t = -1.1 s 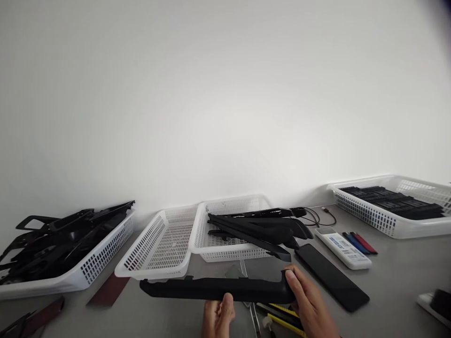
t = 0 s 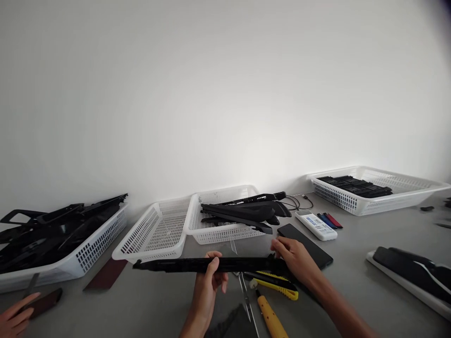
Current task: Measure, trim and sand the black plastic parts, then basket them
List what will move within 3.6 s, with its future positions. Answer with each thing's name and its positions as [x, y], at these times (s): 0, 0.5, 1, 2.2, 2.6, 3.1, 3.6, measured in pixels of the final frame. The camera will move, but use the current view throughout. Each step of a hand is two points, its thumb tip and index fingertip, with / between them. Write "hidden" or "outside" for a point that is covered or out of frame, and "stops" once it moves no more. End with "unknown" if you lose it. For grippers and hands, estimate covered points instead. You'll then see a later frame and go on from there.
long black plastic part: [211, 265] [201, 271] [213, 263] [256, 284] [237, 290] [247, 302] [249, 303]
black caliper: [293, 280] [289, 274] [289, 276] [276, 254] [267, 257] [271, 258] [275, 255]
left hand: [217, 256]/[222, 259] [217, 259]/[222, 252] [218, 258]/[225, 245] [233, 271]/[247, 275] [235, 263]/[220, 243] [250, 275]/[244, 255] [251, 276]/[246, 257]
right hand: [271, 240]/[273, 256] [283, 268]/[287, 270] [262, 255]/[265, 258] [261, 251]/[258, 230] [266, 263]/[253, 235] [269, 250]/[256, 230] [277, 251]/[262, 229]

